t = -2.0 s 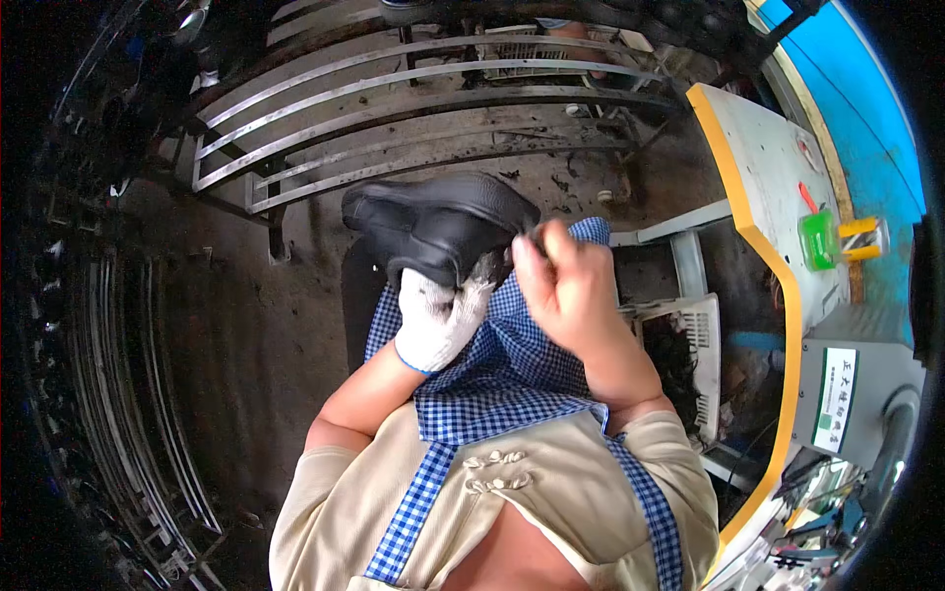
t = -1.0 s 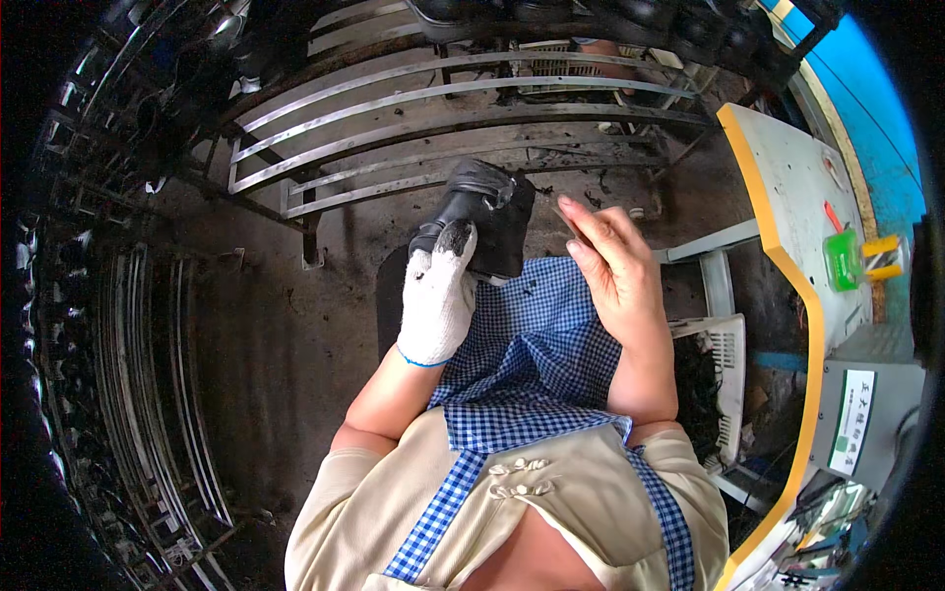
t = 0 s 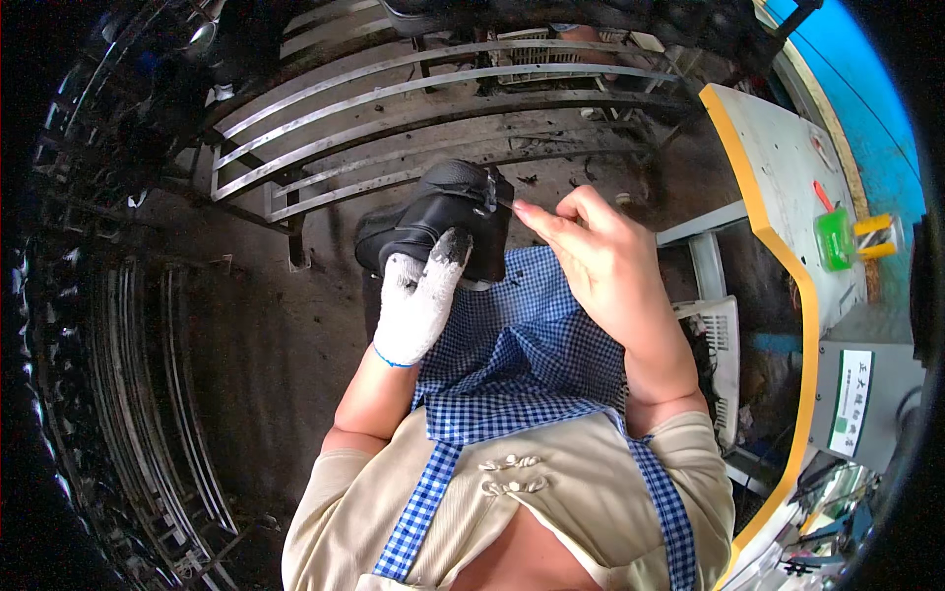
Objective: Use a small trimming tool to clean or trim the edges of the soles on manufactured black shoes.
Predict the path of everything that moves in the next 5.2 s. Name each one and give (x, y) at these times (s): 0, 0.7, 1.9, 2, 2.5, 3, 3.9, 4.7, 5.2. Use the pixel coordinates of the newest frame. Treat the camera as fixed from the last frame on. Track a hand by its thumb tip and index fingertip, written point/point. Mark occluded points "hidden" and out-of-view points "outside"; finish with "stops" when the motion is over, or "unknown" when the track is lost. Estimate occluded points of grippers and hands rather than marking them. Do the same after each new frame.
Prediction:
black lace-up shoe: (443, 222) (444, 223) (462, 220) (463, 220) (446, 219) (435, 220) (430, 215) (444, 238) (471, 266)
small trimming knife with yellow handle: (529, 214) (519, 212) (606, 189) (554, 217) (527, 218) (509, 212) (512, 211) (512, 232) (516, 229)
left hand: (455, 241)/(464, 210) (447, 231)/(463, 204) (436, 229)/(449, 204) (446, 233)/(458, 206) (448, 242)/(454, 210) (439, 232)/(452, 209) (444, 239)/(453, 211) (470, 260)/(481, 233) (434, 248)/(459, 226)
right hand: (553, 236)/(526, 207) (537, 237)/(510, 209) (608, 229)/(610, 193) (578, 244)/(563, 206) (552, 244)/(530, 213) (529, 234)/(506, 205) (535, 238)/(513, 205) (526, 241)/(514, 212) (522, 308)/(499, 186)

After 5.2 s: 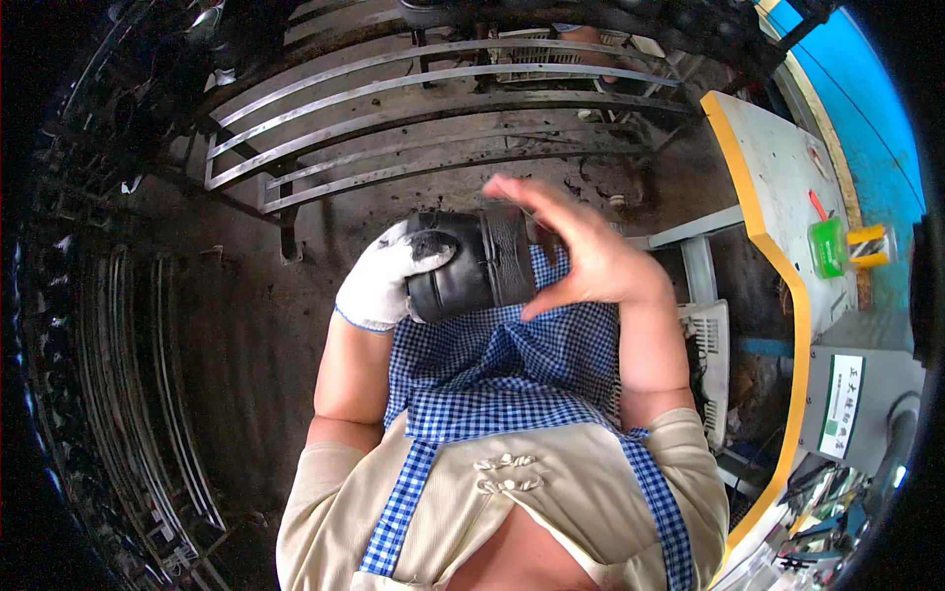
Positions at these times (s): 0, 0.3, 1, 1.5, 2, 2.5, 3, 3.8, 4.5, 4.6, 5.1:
black lace-up shoe: (470, 263) (496, 210) (463, 235) (466, 234) (476, 246) (487, 261) (499, 265) (490, 220) (501, 233) (498, 219) (503, 209)
small trimming knife with yellow handle: (516, 227) (519, 226) (526, 221) (531, 229) (530, 241) (522, 250) (534, 258) hidden hidden hidden hidden
left hand: (433, 244)/(458, 223) (425, 206)/(387, 156) (462, 264)/(433, 168) (471, 272)/(442, 172) (485, 295)/(463, 195) (489, 298)/(475, 201) (508, 317)/(492, 216) (480, 248)/(439, 172) (450, 221)/(488, 208) (465, 237)/(484, 206) (506, 322)/(505, 246)
right hand: (520, 306)/(503, 183) (511, 261)/(545, 166) (551, 248)/(529, 200) (569, 255)/(538, 228) (569, 263)/(540, 241) (563, 266)/(532, 245) (543, 269)/(525, 245) (489, 312)/(534, 211) (516, 263)/(536, 192) (523, 252)/(566, 182) (547, 224)/(548, 185)

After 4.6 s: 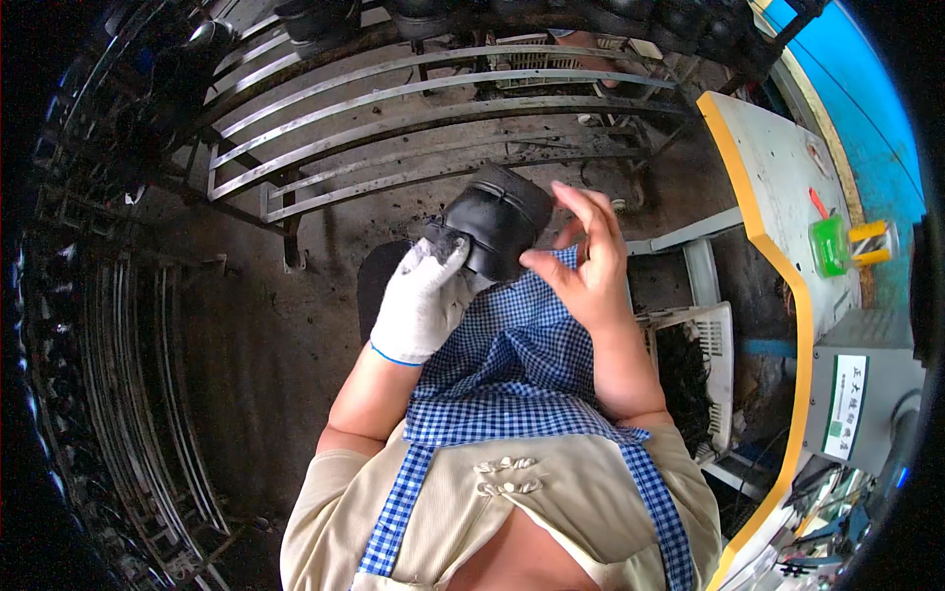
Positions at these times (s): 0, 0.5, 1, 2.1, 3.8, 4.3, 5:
black lace-up shoe: (492, 226) (497, 216) (479, 231) (417, 211) (392, 219) (431, 226) (477, 249)
small trimming knife with yellow handle: hidden hidden (541, 252) hidden (454, 182) (493, 211) (552, 227)
left hand: (459, 245)/(479, 214) (502, 329)/(500, 253) (470, 237)/(488, 216) (428, 231)/(434, 208) (453, 232)/(442, 208) (476, 255)/(477, 223) (451, 249)/(468, 227)
right hand: (518, 258)/(560, 186) (543, 229)/(542, 190) (525, 266)/(523, 233) (523, 294)/(517, 277) (484, 225)/(461, 186) (499, 220)/(497, 194) (520, 280)/(520, 183)

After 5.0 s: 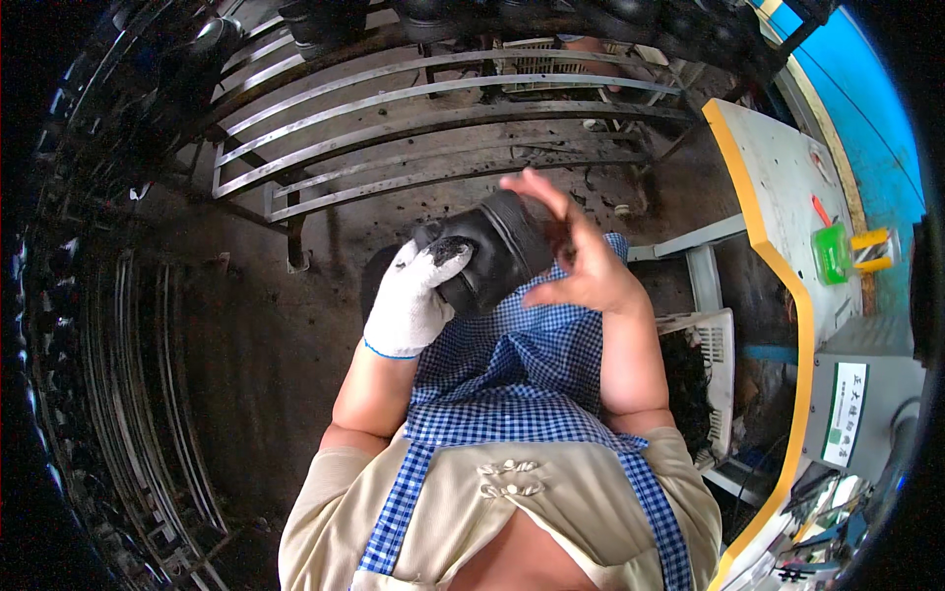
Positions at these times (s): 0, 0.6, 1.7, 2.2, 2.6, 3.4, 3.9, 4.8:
black lace-up shoe: (484, 251) (534, 192) (464, 253) (452, 249) (450, 248) (440, 256) (449, 246) (453, 245)
small trimming knife with yellow handle: (558, 231) (593, 243) (571, 225) (528, 256) (524, 249) (483, 292) (543, 238) (535, 254)
left hand: (458, 251)/(475, 229) (415, 244)/(435, 224) (433, 251)/(446, 237) (442, 304)/(456, 257) (430, 309)/(456, 257) (470, 296)/(470, 274) (435, 306)/(466, 263) (443, 306)/(461, 260)
right hand: (526, 282)/(528, 187) (631, 170)/(601, 172) (553, 264)/(555, 210) (548, 276)/(510, 249) (539, 271)/(503, 246) (506, 261)/(500, 238) (534, 246)/(543, 218) (558, 273)/(517, 249)

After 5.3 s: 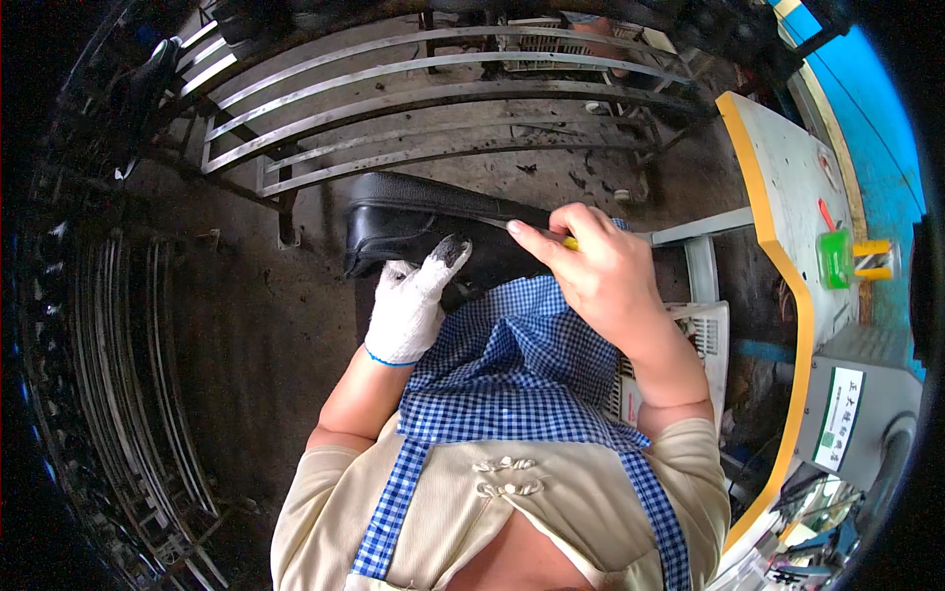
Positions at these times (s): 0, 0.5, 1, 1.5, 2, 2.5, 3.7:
black lace-up shoe: (455, 225) (457, 225) (498, 228) (533, 237) (494, 264) (497, 310) (496, 324)
small trimming knife with yellow handle: (537, 232) (542, 235) hidden hidden hidden hidden (545, 329)
left hand: (443, 297)/(464, 244) (438, 290)/(469, 246) (418, 216)/(445, 199) (453, 252)/(495, 261) (472, 271)/(456, 209) (508, 306)/(503, 257) (532, 315)/(544, 274)
right hand: (557, 255)/(522, 229) (561, 257)/(527, 234) (582, 252)/(616, 196) (562, 230)/(599, 211) (503, 266)/(524, 225) (522, 273)/(523, 256) (581, 306)/(581, 289)

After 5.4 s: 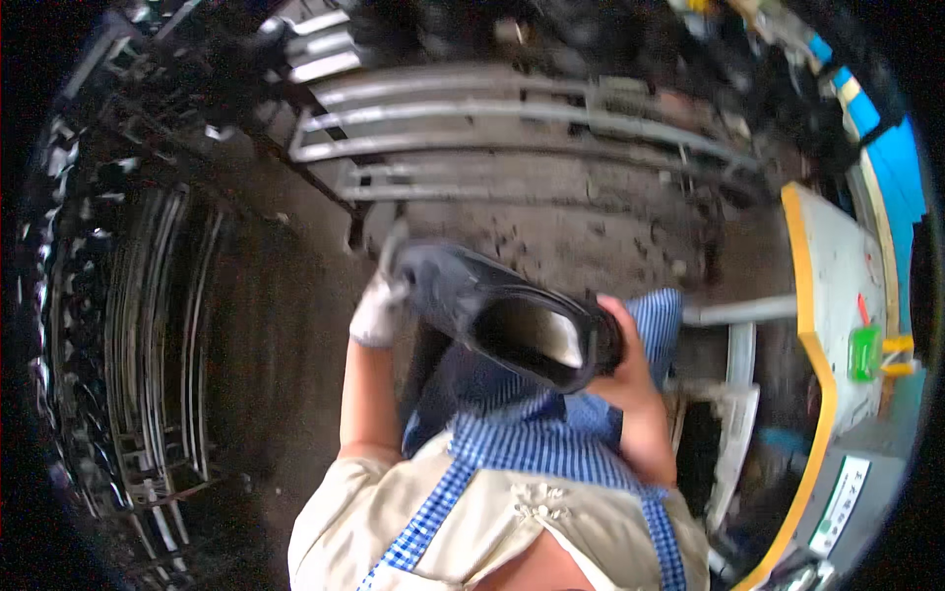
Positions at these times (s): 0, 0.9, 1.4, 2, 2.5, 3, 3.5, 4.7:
black lace-up shoe: (499, 315) outside outside hidden hidden hidden hidden hidden
small trimming knife with yellow handle: hidden (644, 295) (642, 298) hidden hidden hidden hidden (635, 343)
black lace-up shoe: (853, 147) (853, 147) (853, 147) (853, 147) (853, 147) (836, 142) (859, 208) (562, 371)
left hand: (406, 289)/(407, 229) (157, 42)/(157, 44) (222, 87)/(221, 77) (516, 259)/(520, 239) (498, 253)/(514, 239) (495, 246)/(510, 235) (503, 244)/(520, 236) (563, 343)/(577, 275)
right hand: (572, 387)/(600, 301) (633, 289)/(646, 273) (628, 291)/(636, 282) (671, 290)/(664, 303) (806, 186)/(801, 172) (843, 163)/(850, 148) (865, 216)/(874, 223) (623, 315)/(612, 298)

